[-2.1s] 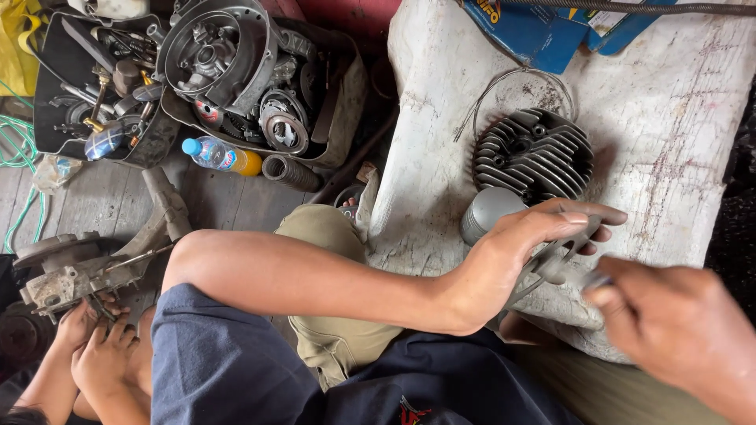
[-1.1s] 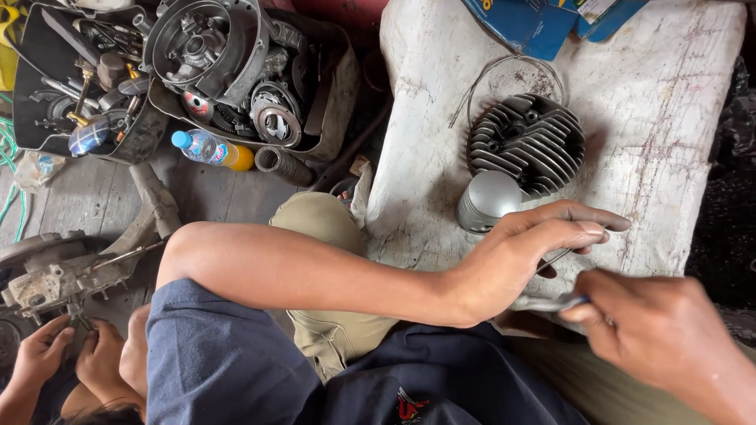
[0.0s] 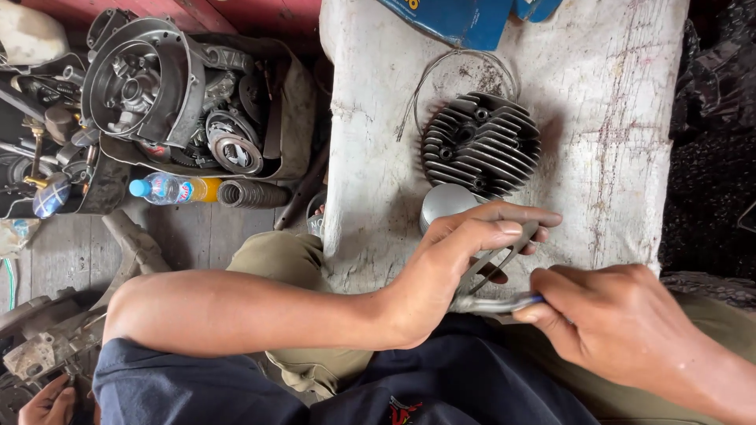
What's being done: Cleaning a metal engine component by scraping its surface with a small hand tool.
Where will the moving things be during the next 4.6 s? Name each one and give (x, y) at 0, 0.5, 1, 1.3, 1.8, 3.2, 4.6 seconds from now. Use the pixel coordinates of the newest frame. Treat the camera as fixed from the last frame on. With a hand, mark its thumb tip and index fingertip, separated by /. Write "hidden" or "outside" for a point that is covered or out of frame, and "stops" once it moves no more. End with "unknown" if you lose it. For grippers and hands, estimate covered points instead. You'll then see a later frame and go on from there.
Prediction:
flat gray metal ring plate: (499, 260) (492, 277) (499, 282) (492, 268) (452, 224) (446, 228) (490, 267)
small brush with blue handle: (510, 305) (554, 260) (538, 251) (580, 231) (554, 222) (532, 273) (538, 224)
left hand: (510, 229)/(554, 222) (509, 232)/(567, 228) (495, 213)/(580, 223) (478, 196)/(573, 202) (399, 159)/(515, 123) (387, 174)/(492, 123) (491, 194)/(562, 211)
right hand: (526, 309)/(548, 299) (574, 273)/(599, 283) (559, 276)/(563, 239) (597, 252)/(624, 283) (568, 247)/(605, 281) (541, 288)/(559, 308) (560, 248)/(571, 257)

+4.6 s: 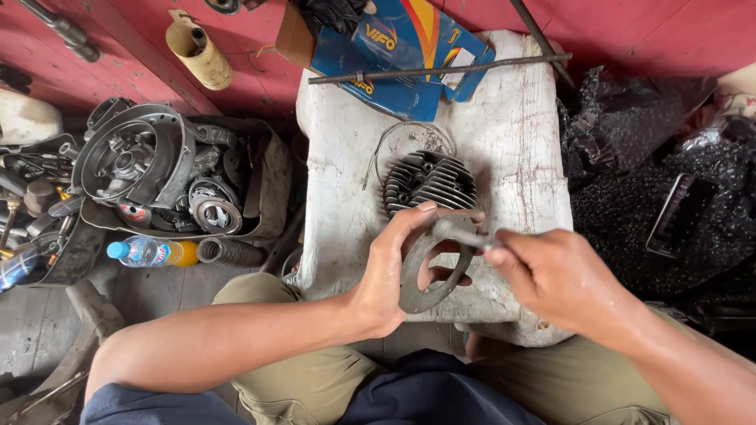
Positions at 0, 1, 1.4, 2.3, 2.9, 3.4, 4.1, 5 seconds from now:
flat gray metal ring plate: (437, 264) (430, 244) (435, 245) (466, 224) (453, 230) (453, 226) (448, 216) (449, 215)
small brush with blue handle: (476, 240) (446, 275) (459, 241) (496, 211) (487, 205) (468, 236) (454, 240) (487, 206)
left hand: (429, 205)/(483, 218) (425, 182)/(479, 204) (430, 181)/(482, 204) (468, 150)/(520, 178) (452, 161)/(486, 190) (442, 163)/(491, 191) (433, 159)/(486, 177) (429, 160)/(484, 175)
right hand: (493, 254)/(506, 265) (461, 284)/(475, 284) (473, 250)/(481, 255) (497, 220)/(515, 242) (493, 214)/(511, 250) (472, 236)/(477, 253) (464, 251)/(486, 265) (491, 219)/(521, 242)

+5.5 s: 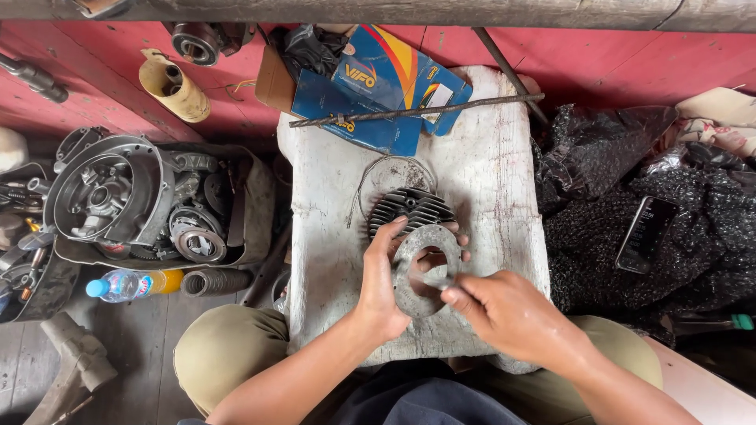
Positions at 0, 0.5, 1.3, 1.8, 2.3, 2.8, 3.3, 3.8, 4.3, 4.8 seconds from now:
flat gray metal ring plate: (426, 270) (426, 275) (416, 277) (412, 282) stops
small brush with blue handle: (445, 283) (460, 257) (437, 288) (436, 294) (442, 285) (426, 313) (431, 301) (445, 273) (417, 324) (444, 274)
left hand: (407, 220)/(454, 229) (414, 220)/(462, 225) (416, 222)/(461, 232) (396, 227)/(454, 239) (404, 228)/(457, 244) stops
right hand: (445, 296)/(465, 309) (467, 262)/(477, 292) (448, 289)/(472, 316) (446, 303)/(458, 309) (452, 299)/(460, 307) (437, 326)/(450, 326) (438, 314)/(459, 329) (457, 288)/(472, 312) (431, 335)/(453, 339) (456, 289)/(479, 305)

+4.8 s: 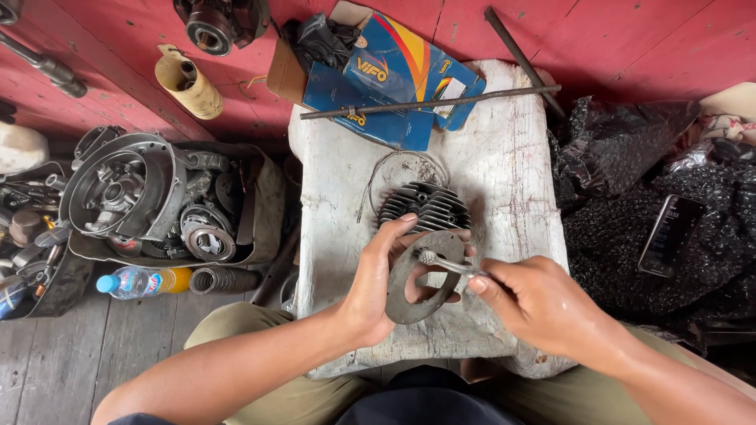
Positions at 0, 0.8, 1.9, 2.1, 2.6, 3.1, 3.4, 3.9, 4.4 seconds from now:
small brush with blue handle: (459, 268) (439, 306) (454, 279) (452, 283) (445, 300) (459, 265) (456, 273) (451, 284) (453, 284)
right hand: (473, 283)/(497, 301) (450, 320)/(463, 325) (460, 292)/(469, 315) (461, 295)/(473, 311) (449, 313)/(474, 329) (468, 281)/(488, 305) (465, 284)/(462, 301) (456, 299)/(477, 324) (462, 296)/(474, 310)

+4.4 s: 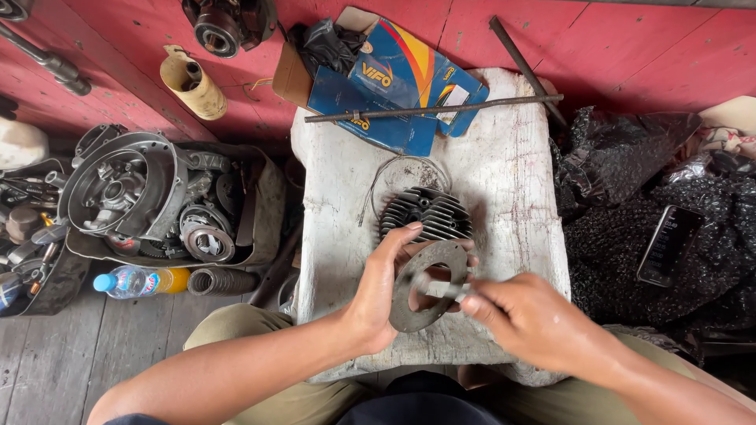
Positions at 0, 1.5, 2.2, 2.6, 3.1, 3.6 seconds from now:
small brush with blue handle: (455, 290) (458, 280) (462, 276) (449, 297) (455, 289) (449, 299)
right hand: (464, 302)/(475, 317) (465, 298)/(468, 319) (467, 291)/(480, 320) (454, 310)/(484, 332) (462, 301)/(470, 322) (455, 312)/(479, 337)

